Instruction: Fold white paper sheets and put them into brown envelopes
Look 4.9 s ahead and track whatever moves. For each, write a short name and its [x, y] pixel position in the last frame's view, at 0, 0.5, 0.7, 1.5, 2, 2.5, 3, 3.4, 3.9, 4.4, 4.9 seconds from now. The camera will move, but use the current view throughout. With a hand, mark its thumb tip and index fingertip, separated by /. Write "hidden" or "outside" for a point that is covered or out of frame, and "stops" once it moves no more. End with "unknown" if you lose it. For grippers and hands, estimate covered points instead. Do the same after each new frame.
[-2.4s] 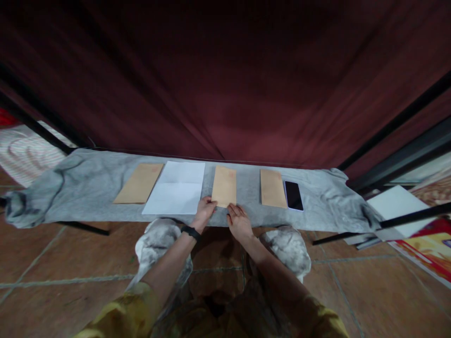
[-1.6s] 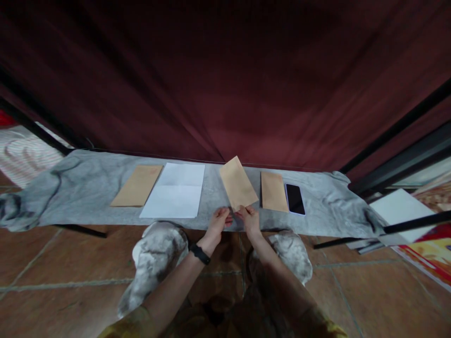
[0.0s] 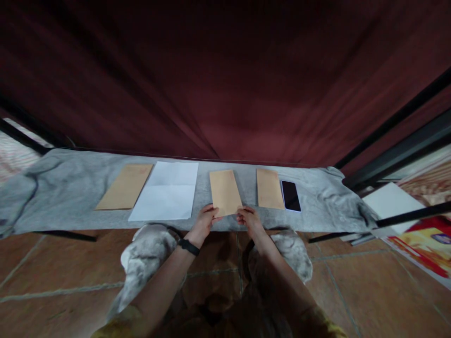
brown envelope: [225, 192] [228, 192] [231, 192] [267, 187] [269, 188] stops
left hand: [222, 209]/[217, 207] [223, 209]/[220, 205] [225, 210]/[220, 207] [264, 203]/[259, 200] [266, 203]/[260, 200] [260, 202]/[256, 196] [259, 207]/[261, 199] [259, 205]/[261, 200] [259, 206]/[262, 203] [258, 207]/[263, 205] [256, 210]/[261, 204]
right hand: [237, 209]/[241, 210] [238, 208]/[241, 211] [242, 206]/[244, 209] [284, 201]/[283, 200] [285, 206]/[282, 204] [286, 211]/[283, 206] [286, 211]/[282, 207] [286, 211]/[282, 207] [285, 209]/[284, 205] [284, 210]/[283, 206] [285, 213]/[290, 204]

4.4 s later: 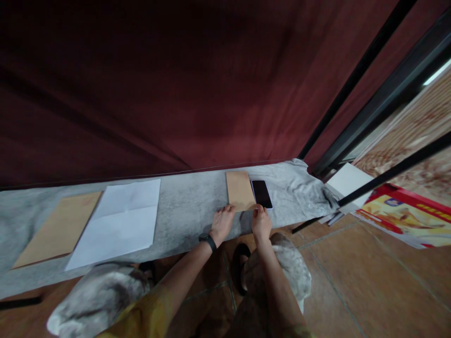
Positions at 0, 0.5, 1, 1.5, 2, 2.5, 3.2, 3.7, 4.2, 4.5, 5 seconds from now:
white paper sheet: [120, 219] [120, 219] [120, 219] [120, 219] [120, 219] [120, 219] [125, 220] [119, 220] [121, 221] [124, 221] [152, 218]
left hand: [230, 214]/[236, 211] [228, 218]/[233, 210] [190, 236]/[194, 225] [158, 227]/[169, 217] [153, 218]/[162, 209] [105, 219]/[102, 217] [106, 217]/[107, 215] [111, 215]/[112, 213] [124, 213]/[126, 208] [124, 212]/[126, 206] [126, 203]/[129, 203]
right hand: [257, 211]/[256, 207] [257, 214]/[261, 204] [230, 216]/[229, 212] [199, 230]/[197, 228] [158, 223]/[162, 219] [153, 226]/[152, 222] [153, 226]/[153, 219] [146, 215]/[151, 215] [151, 215]/[154, 213] [148, 217]/[153, 215] [175, 206]/[177, 204]

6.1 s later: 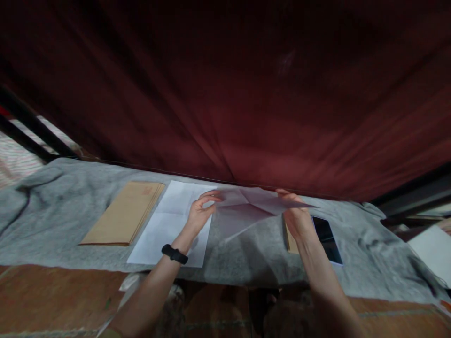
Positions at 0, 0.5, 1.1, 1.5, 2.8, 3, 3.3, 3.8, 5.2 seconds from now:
white paper sheet: [248, 206] [246, 223] stops
white paper sheet: [174, 219] [174, 219] [174, 219] [174, 219] [174, 219] [174, 219] [174, 219] [174, 219] [227, 225]
left hand: [219, 205]/[221, 203] [218, 215]/[227, 210] [239, 236]/[245, 229] [243, 243]/[254, 233] [241, 243]/[243, 228] [239, 243]/[238, 225] [239, 244]/[242, 227] [252, 271]/[254, 247] [215, 219]/[210, 213]
right hand: [283, 203]/[282, 203] [271, 234]/[269, 232] [272, 237]/[263, 235] [226, 256]/[221, 256] [246, 248]/[246, 231] [255, 246]/[256, 229] [257, 241]/[260, 225] [241, 231]/[242, 218] [255, 222]/[251, 218]

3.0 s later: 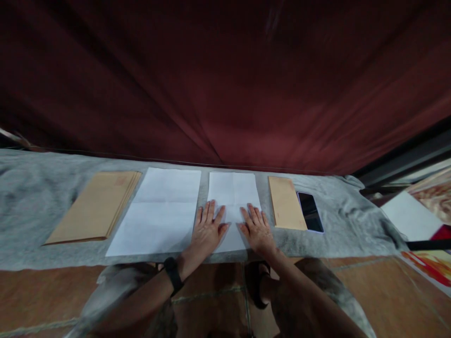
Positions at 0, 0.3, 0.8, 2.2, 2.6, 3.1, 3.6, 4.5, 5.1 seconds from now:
white paper sheet: [159, 208] [159, 208] [159, 208] [214, 209] [191, 207] [162, 205] [160, 206] [155, 209] [155, 209]
left hand: [226, 225]/[224, 208] [225, 226]/[228, 209] [239, 249]/[241, 227] [196, 204]/[193, 198] unknown
right hand: [242, 226]/[242, 210] [244, 221]/[246, 206] [228, 214]/[228, 201] [240, 203]/[236, 200] [221, 222]/[216, 211] [220, 226]/[218, 212] [220, 227]/[218, 213] [234, 216]/[234, 202] [241, 209]/[240, 197]

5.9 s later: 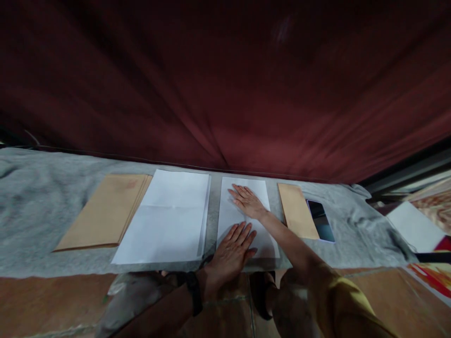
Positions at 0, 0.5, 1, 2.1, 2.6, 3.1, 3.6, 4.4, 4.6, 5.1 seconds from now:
white paper sheet: [246, 214] [246, 214] [246, 214] [250, 225] [247, 227] [252, 224] [250, 226] [247, 225] [250, 217] [250, 217]
right hand: [234, 202]/[229, 192] [237, 188]/[234, 179] [267, 225]/[266, 213] [278, 246]/[268, 240] [274, 251]/[265, 243] [277, 241]/[268, 238] [275, 248]/[265, 239] [270, 255]/[262, 251] [273, 235]/[270, 241] [270, 237]/[266, 234]

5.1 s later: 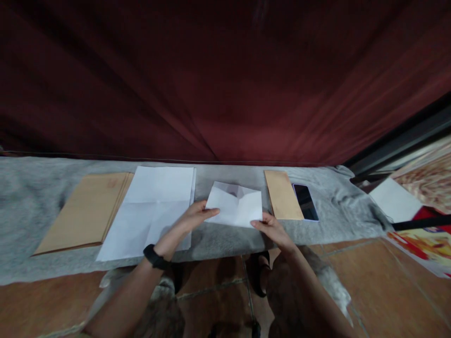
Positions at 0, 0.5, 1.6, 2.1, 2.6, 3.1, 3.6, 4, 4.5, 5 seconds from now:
white paper sheet: [235, 206] [236, 205] [233, 212] [232, 213] [232, 197] [230, 194] stops
right hand: [253, 222]/[251, 220] [256, 216]/[261, 222] [256, 225]/[250, 212] [252, 220]/[244, 213] [250, 205]/[252, 211] [249, 194]/[252, 194] [252, 191]/[252, 197] stops

